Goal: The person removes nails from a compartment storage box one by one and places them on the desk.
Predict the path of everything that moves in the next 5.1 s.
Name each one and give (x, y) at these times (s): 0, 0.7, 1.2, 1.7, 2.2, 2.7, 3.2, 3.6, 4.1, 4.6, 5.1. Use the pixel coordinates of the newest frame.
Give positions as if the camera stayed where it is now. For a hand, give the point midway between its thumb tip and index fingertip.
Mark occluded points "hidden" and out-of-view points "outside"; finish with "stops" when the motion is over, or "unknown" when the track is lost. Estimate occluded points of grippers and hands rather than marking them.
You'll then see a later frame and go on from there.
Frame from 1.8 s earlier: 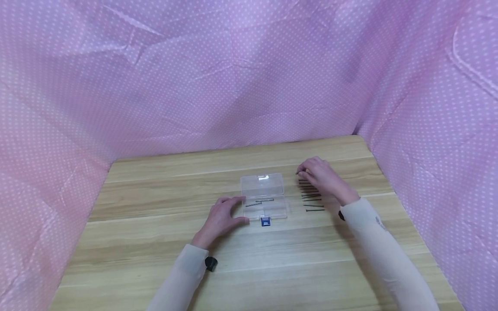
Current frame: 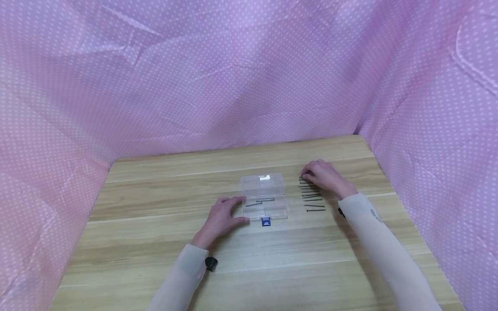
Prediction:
right hand: (302, 177) (294, 183) (281, 193) (268, 204) (266, 206) (267, 206) (267, 207) (268, 206) (274, 202) (272, 200) (275, 195)

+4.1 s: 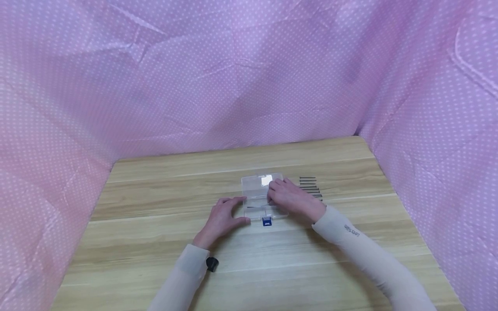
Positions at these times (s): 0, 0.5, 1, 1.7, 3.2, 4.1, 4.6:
dark metal nail: (271, 205) (268, 199) (271, 193) (280, 186) (303, 173) stops
right hand: (274, 202) (272, 199) (275, 194) (285, 187) (305, 173) (308, 173) (309, 173)

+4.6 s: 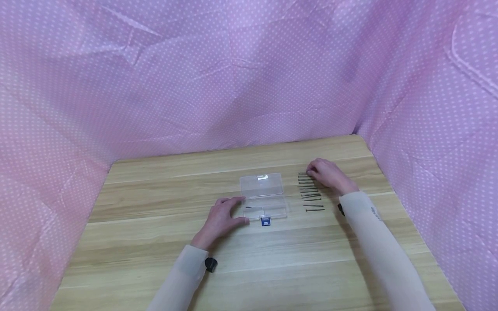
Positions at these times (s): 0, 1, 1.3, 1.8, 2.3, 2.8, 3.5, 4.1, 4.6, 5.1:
right hand: (308, 172) (308, 173) (310, 172) (304, 176) (293, 180) (275, 194) (260, 204) stops

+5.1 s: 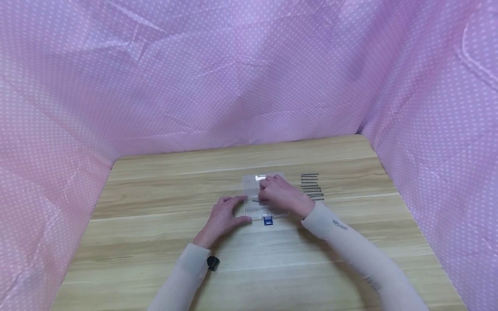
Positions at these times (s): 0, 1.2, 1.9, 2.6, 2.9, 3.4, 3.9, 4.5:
dark metal nail: (259, 202) (271, 205) (268, 202) (271, 195) (275, 194) (284, 190) (292, 188) (304, 181)
right hand: (260, 206) (270, 205) (268, 201) (276, 196) (279, 194) (286, 190) (296, 189) (307, 181)

